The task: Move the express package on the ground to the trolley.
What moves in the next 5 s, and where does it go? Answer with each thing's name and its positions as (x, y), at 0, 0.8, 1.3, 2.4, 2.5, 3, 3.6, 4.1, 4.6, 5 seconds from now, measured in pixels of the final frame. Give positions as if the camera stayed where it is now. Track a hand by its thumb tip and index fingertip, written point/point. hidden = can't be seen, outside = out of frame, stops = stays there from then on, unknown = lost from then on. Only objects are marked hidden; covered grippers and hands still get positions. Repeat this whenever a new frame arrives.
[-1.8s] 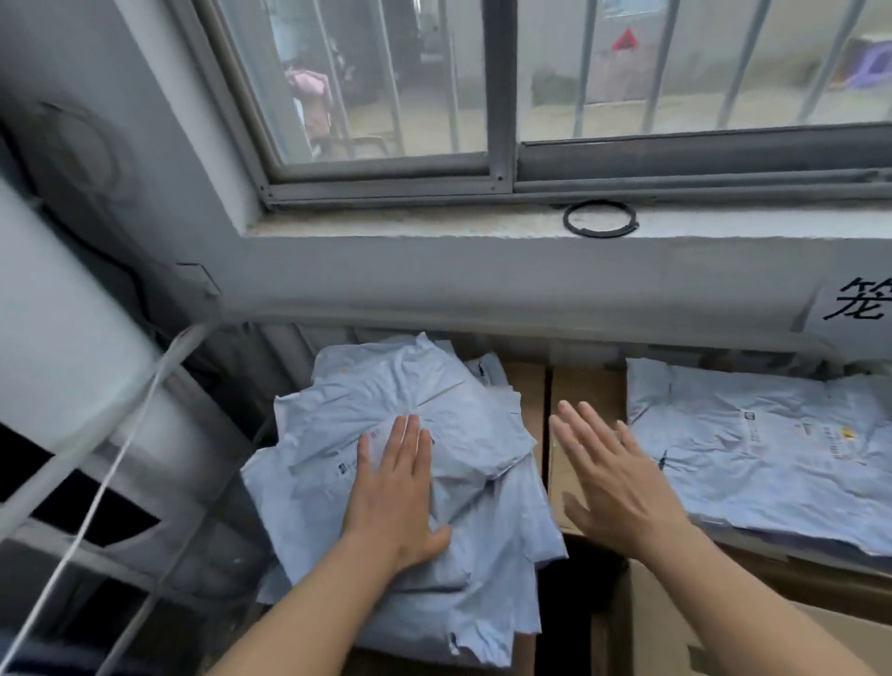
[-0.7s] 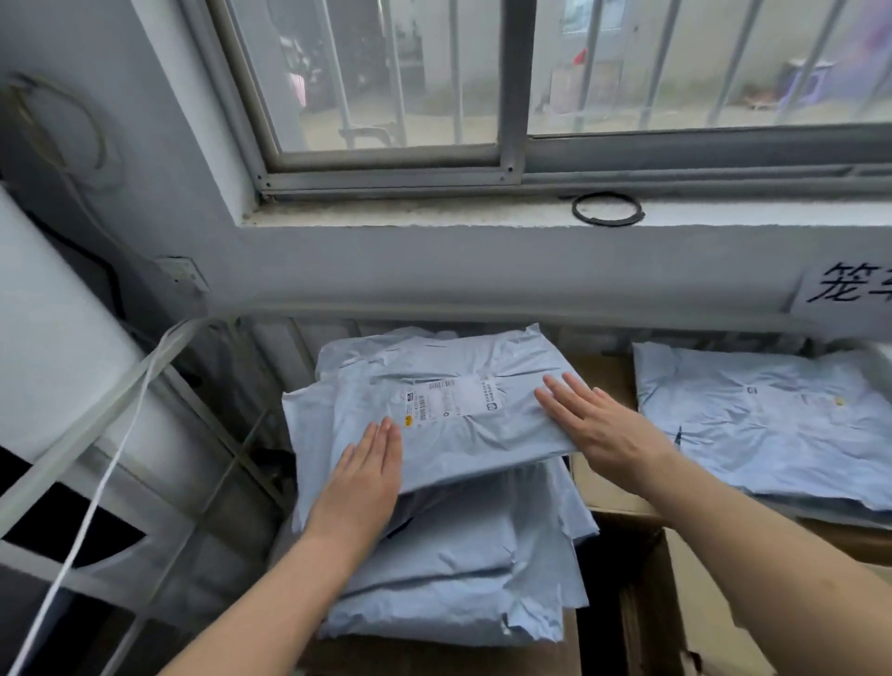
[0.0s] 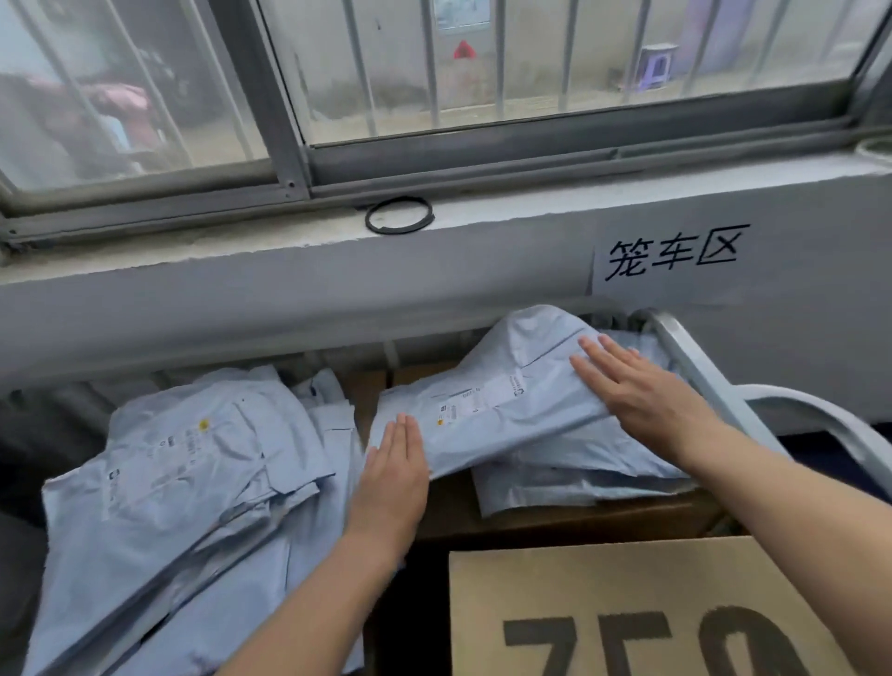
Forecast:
pale blue mailer bag with white label: (485, 397) (576, 431) (568, 403) (568, 422) (571, 416) (563, 405) stops
left hand: (394, 472)/(399, 441) (486, 506)/(492, 478) (525, 452)/(534, 390) (536, 370)/(501, 341) (559, 378)/(524, 345) (551, 408)/(524, 370) (551, 413)/(525, 374) (552, 414)/(525, 372) (487, 403)/(474, 365) (292, 449)/(258, 377)
right hand: (633, 389)/(587, 362) (730, 503)/(693, 506) (639, 457)/(651, 416) (595, 374)/(596, 355) (574, 374)/(576, 354) (586, 374)/(588, 344) (581, 383)/(585, 356) (582, 383)/(585, 354) (587, 375)/(587, 349) (396, 438)/(378, 365)

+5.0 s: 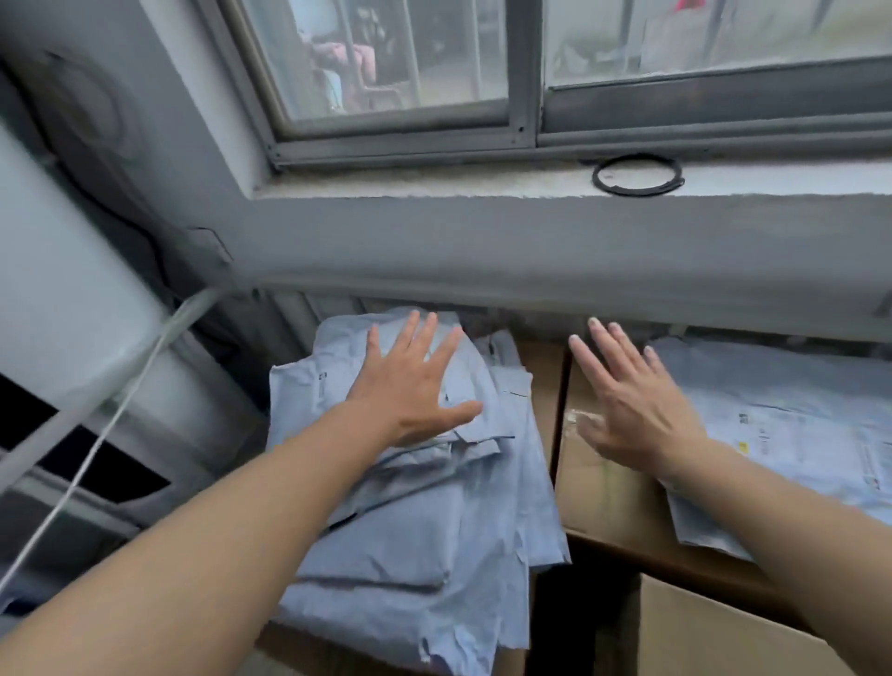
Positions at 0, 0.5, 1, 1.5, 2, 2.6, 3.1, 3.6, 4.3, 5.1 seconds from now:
pale blue mailer bag with white label: (376, 390) (375, 397) (404, 374) (640, 393) (755, 422) (841, 429) (807, 448) (803, 437) stops
left hand: (482, 403)/(457, 322) (312, 477)/(325, 402) (307, 425)/(340, 365) (553, 443)/(600, 381) (683, 462)/(734, 420) (857, 515)/(833, 441) (804, 442)/(774, 390) (792, 451)/(768, 393) (788, 455)/(764, 397) (801, 445)/(782, 387)
right hand: (579, 423)/(576, 340) (476, 418)/(422, 384) (541, 391)/(515, 374) outside/(848, 400) outside outside (857, 407)/(846, 368) (830, 426)/(830, 390) (829, 434)/(828, 393) (843, 430)/(838, 391)

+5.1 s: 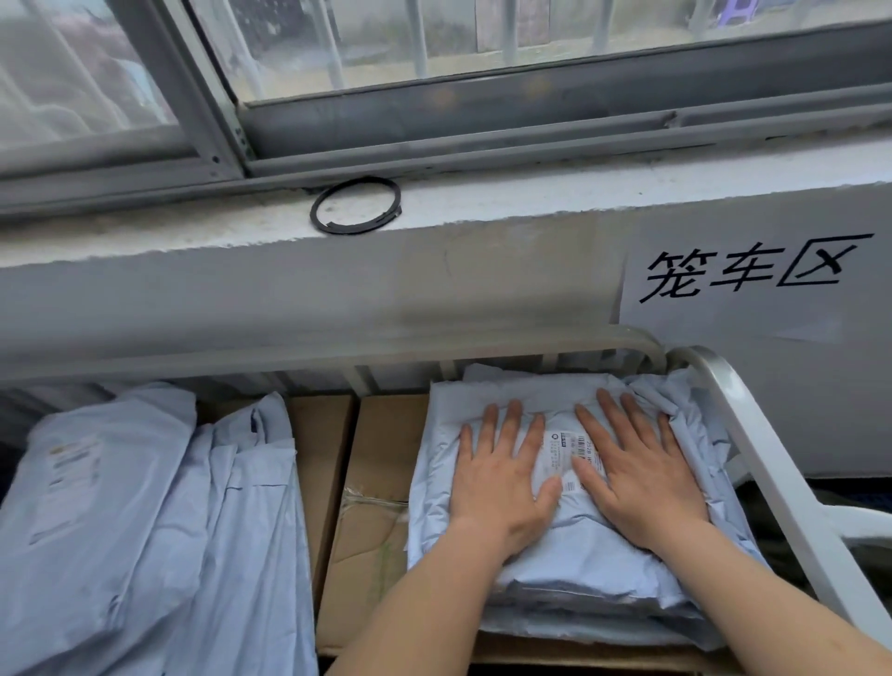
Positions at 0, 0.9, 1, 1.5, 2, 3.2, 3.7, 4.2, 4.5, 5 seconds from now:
pale blue mailer bag with white label: (86, 509) (86, 509) (86, 509) (86, 523) (81, 532) (80, 641) (155, 608) (173, 600) (188, 582) (196, 541)
stack of pale blue mailer bags: (223, 557) (223, 557) (223, 557) (223, 557) (223, 557) outside outside outside outside outside
left hand: (555, 473)/(538, 410) outside outside outside/(32, 579) outside/(40, 576) outside outside/(33, 550) outside/(104, 521) (103, 657)/(119, 510) (32, 647)/(93, 479)
right hand: (582, 453)/(587, 402) (128, 626)/(120, 487) (69, 662)/(32, 529) (107, 638)/(74, 572) (160, 624)/(140, 573) outside outside/(244, 517) (122, 647)/(254, 502) (161, 618)/(247, 496) (136, 625)/(219, 521)

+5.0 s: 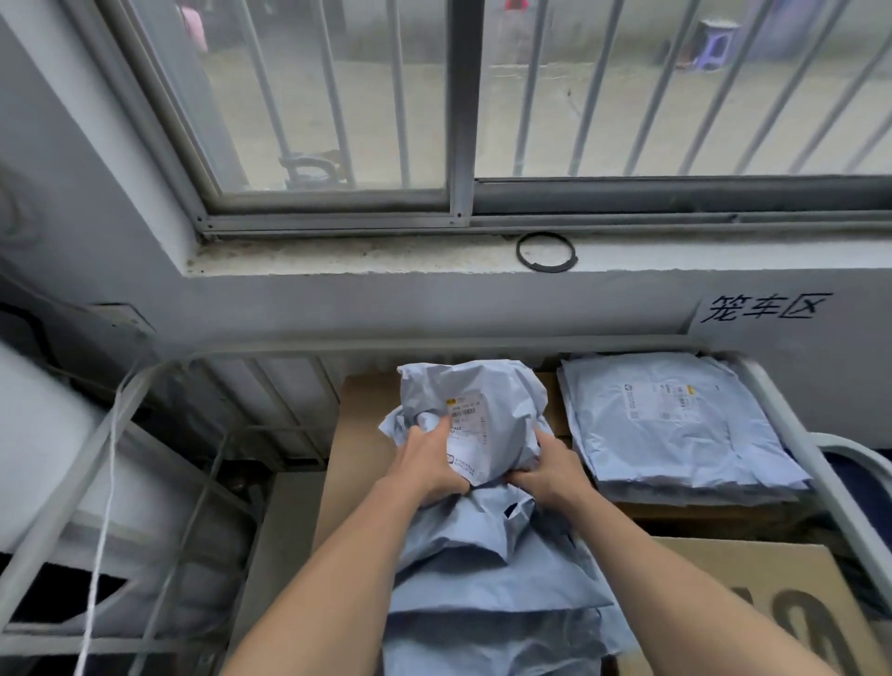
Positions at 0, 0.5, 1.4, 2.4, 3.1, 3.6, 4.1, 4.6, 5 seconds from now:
pale blue mailer bag with white label: (471, 453) (713, 545) (830, 670) (826, 646) (532, 604) (438, 528) (479, 456) (516, 457) (516, 451)
stack of pale blue mailer bags: (495, 599) outside outside outside hidden hidden hidden hidden hidden
left hand: (465, 485)/(449, 409) (713, 596)/(671, 496) outside/(721, 586) (767, 528)/(756, 488) (458, 444)/(461, 407) (383, 404)/(399, 375) (439, 368)/(447, 367) (511, 428)/(499, 387) (512, 428)/(499, 388)
right hand: (508, 478)/(519, 434) (764, 596)/(758, 535) (842, 630)/(868, 529) (826, 533)/(778, 485) (550, 469)/(521, 411) (461, 420)/(449, 393) (500, 374)/(493, 360) (521, 409)/(534, 383) (521, 413)/(531, 383)

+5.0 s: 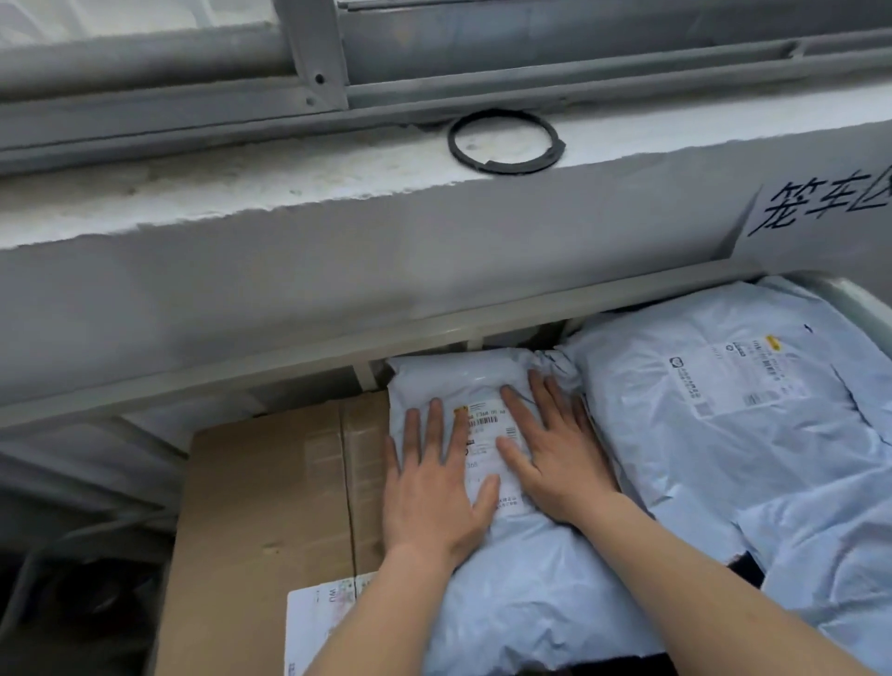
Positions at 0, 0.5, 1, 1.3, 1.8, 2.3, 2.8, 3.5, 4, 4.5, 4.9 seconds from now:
left hand: (495, 473)/(459, 402) (494, 474)/(457, 411) (493, 473)/(456, 407) (501, 465)/(454, 400) (562, 562)/(513, 496) (191, 503)/(170, 381) unknown
right hand: (503, 438)/(509, 381) (505, 439)/(508, 383) (505, 441)/(507, 383) (508, 439)/(499, 376) (544, 513)/(529, 446) (799, 509)/(734, 331) unknown

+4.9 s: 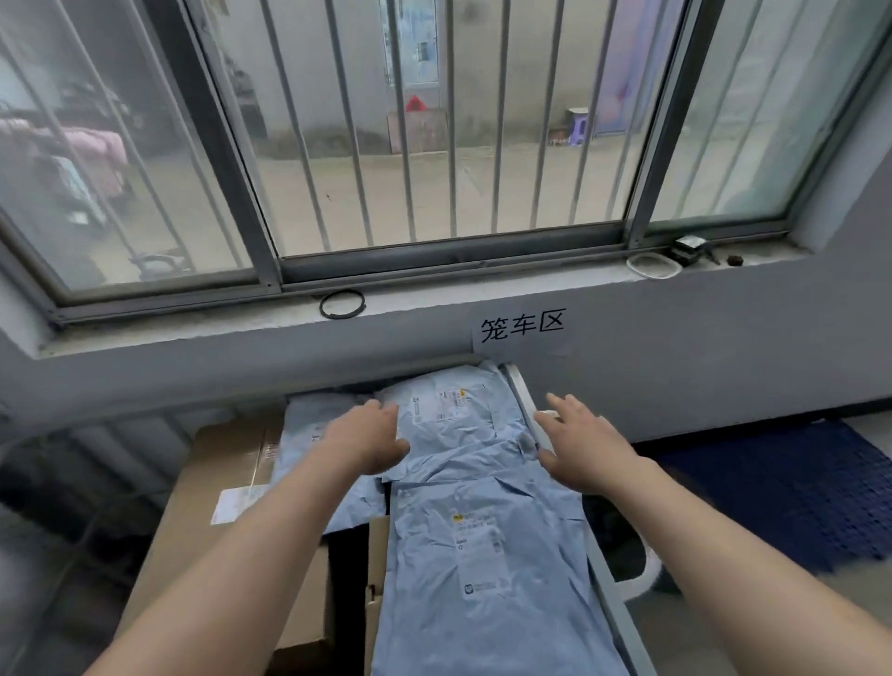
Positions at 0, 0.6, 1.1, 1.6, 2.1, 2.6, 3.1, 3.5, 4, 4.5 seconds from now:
pale blue mailer bag with white label: (485, 571) (485, 571) (485, 552) (497, 519) (462, 478) (333, 463) (138, 461) (189, 469) (275, 455) (302, 451)
left hand: (403, 437)/(389, 417) (425, 498)/(427, 475) (458, 495)/(434, 483) (473, 480)/(454, 462) (427, 426)/(427, 413) (275, 407)/(294, 360) (131, 395)/(164, 356) (167, 399)/(203, 370) (236, 417)/(258, 399) (263, 413)/(275, 398)
right hand: (539, 442)/(536, 408) (509, 477)/(509, 447) (503, 480)/(493, 462) (501, 440)/(476, 415) (473, 413)/(447, 369) (389, 390)/(358, 362) (244, 384)/(222, 361) (288, 407)/(263, 392) (335, 411)/(306, 403) (338, 397)/(339, 403)

